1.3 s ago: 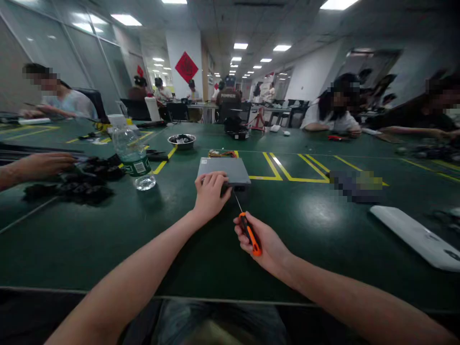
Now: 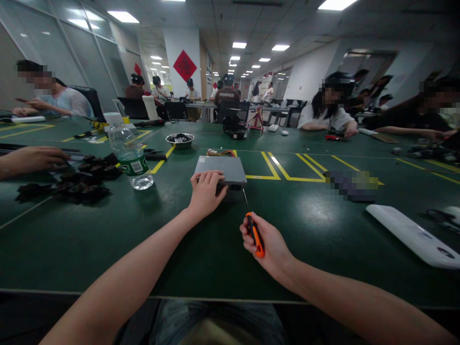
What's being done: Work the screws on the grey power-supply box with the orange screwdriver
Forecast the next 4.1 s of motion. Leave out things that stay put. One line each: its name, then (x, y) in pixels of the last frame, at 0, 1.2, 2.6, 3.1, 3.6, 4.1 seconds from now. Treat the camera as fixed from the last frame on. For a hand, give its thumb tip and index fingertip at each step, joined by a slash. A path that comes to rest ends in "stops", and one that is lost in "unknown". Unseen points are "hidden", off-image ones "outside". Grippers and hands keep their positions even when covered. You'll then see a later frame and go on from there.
orange and black screwdriver: (252, 227) (252, 226) (255, 220) (259, 220) stops
left hand: (225, 187)/(224, 180) (228, 196)/(235, 183) (230, 204)/(242, 190) stops
right hand: (251, 215)/(247, 223) (248, 225)/(247, 220) (254, 229)/(252, 215) (259, 230)/(260, 216) stops

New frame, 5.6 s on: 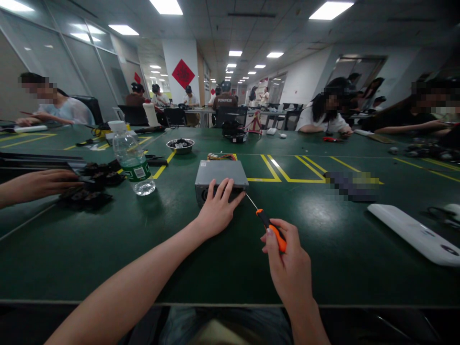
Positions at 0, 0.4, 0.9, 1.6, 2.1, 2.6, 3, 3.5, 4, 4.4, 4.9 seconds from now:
orange and black screwdriver: (266, 223) (263, 224) (262, 224) (265, 220) (262, 216) (260, 217) (265, 212) (266, 209) (266, 209) (260, 214) (257, 211)
right hand: (270, 232)/(270, 223) (264, 233)/(265, 223) (262, 234)/(261, 224) (270, 234)/(265, 221) (267, 231)/(259, 217) (258, 230)/(250, 225) (266, 224)/(256, 220) (267, 222)/(260, 218) (265, 221)/(258, 217) (261, 227)/(253, 226) (256, 223)/(249, 221)

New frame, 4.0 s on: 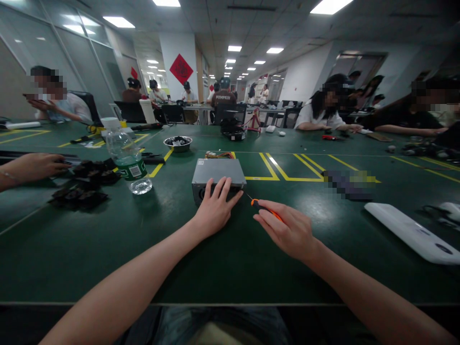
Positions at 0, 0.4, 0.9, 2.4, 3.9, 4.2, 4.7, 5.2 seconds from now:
orange and black screwdriver: (262, 209) (257, 214) (253, 211) (238, 226) (237, 223) (237, 224) (241, 225) (244, 222)
right hand: (262, 220)/(255, 216) (258, 227)/(250, 226) (253, 223)/(246, 221) (235, 255)/(237, 239) (237, 248)/(233, 239) (240, 247)/(235, 235) (238, 240)/(238, 231) (241, 238)/(241, 227)

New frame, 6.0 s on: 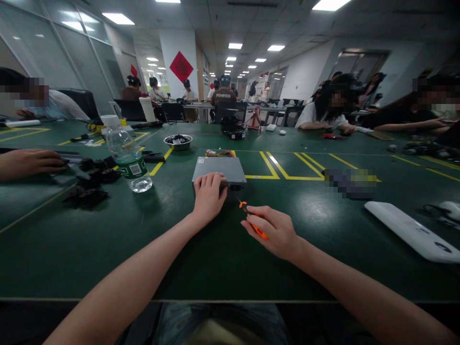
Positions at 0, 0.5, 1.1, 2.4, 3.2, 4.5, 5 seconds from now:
orange and black screwdriver: (249, 216) (266, 218) (267, 214) (253, 217) (256, 210) (257, 214) (261, 212)
left hand: (224, 188)/(225, 182) (223, 189)/(225, 182) (226, 201)/(238, 191) (225, 202)/(237, 191) (224, 203)/(237, 191) (225, 204)/(237, 191) (227, 203)/(242, 190)
right hand: (247, 225)/(247, 223) (265, 222)/(264, 224) (266, 219)/(265, 221) (254, 243)/(250, 224) (262, 229)/(249, 222) (257, 230)/(251, 224) (262, 221)/(257, 214)

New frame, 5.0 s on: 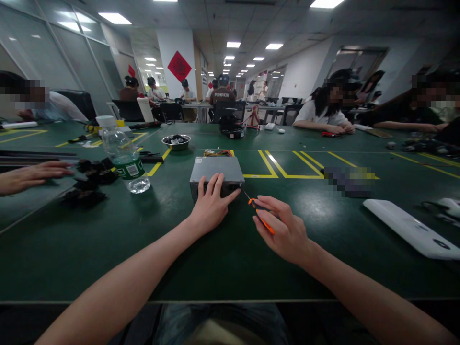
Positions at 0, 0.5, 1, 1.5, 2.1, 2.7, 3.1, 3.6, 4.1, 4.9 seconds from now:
orange and black screwdriver: (258, 212) (262, 206) (258, 212) (253, 209) (252, 208) (243, 214) (243, 209) (238, 212) (242, 210) (242, 212)
left hand: (225, 203)/(240, 189) (228, 204)/(241, 188) (228, 204)/(241, 190) (226, 206)/(234, 198) (226, 206)/(232, 198) (227, 205)/(230, 197) (228, 206)/(235, 191) (226, 207)/(235, 190) (223, 208)/(235, 190) (219, 197)/(224, 194)
right hand: (259, 220)/(254, 214) (260, 217)/(253, 210) (257, 224)/(252, 222) (253, 221)/(245, 220) (252, 218)/(246, 217) (241, 228)/(231, 223) (244, 222)/(235, 216) (240, 230)/(232, 226) (243, 222)/(238, 220) (244, 226)/(237, 222)

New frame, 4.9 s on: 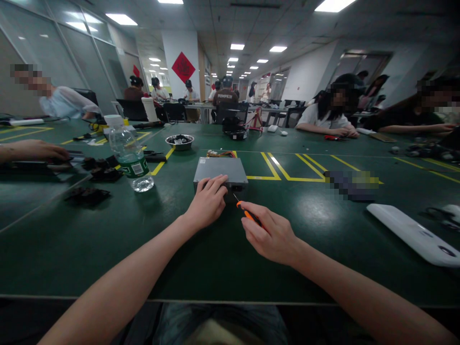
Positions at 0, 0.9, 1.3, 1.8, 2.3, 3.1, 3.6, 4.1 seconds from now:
orange and black screwdriver: (247, 213) (250, 211) (252, 207) (253, 210) (250, 211) (250, 209) (261, 214) (268, 209)
left hand: (222, 198)/(227, 195) (222, 199)/(230, 194) (222, 193)/(229, 185) (222, 193)/(228, 191) (224, 189)/(229, 181) (226, 189)/(229, 181) (225, 188)/(229, 182) (226, 201)/(237, 194)
right hand: (249, 228)/(241, 223) (249, 222)/(248, 217) (252, 218)/(250, 212) (252, 221)/(246, 217) (252, 223)/(242, 217) (248, 221)/(247, 212) (263, 222)/(261, 224) (269, 214)/(270, 215)

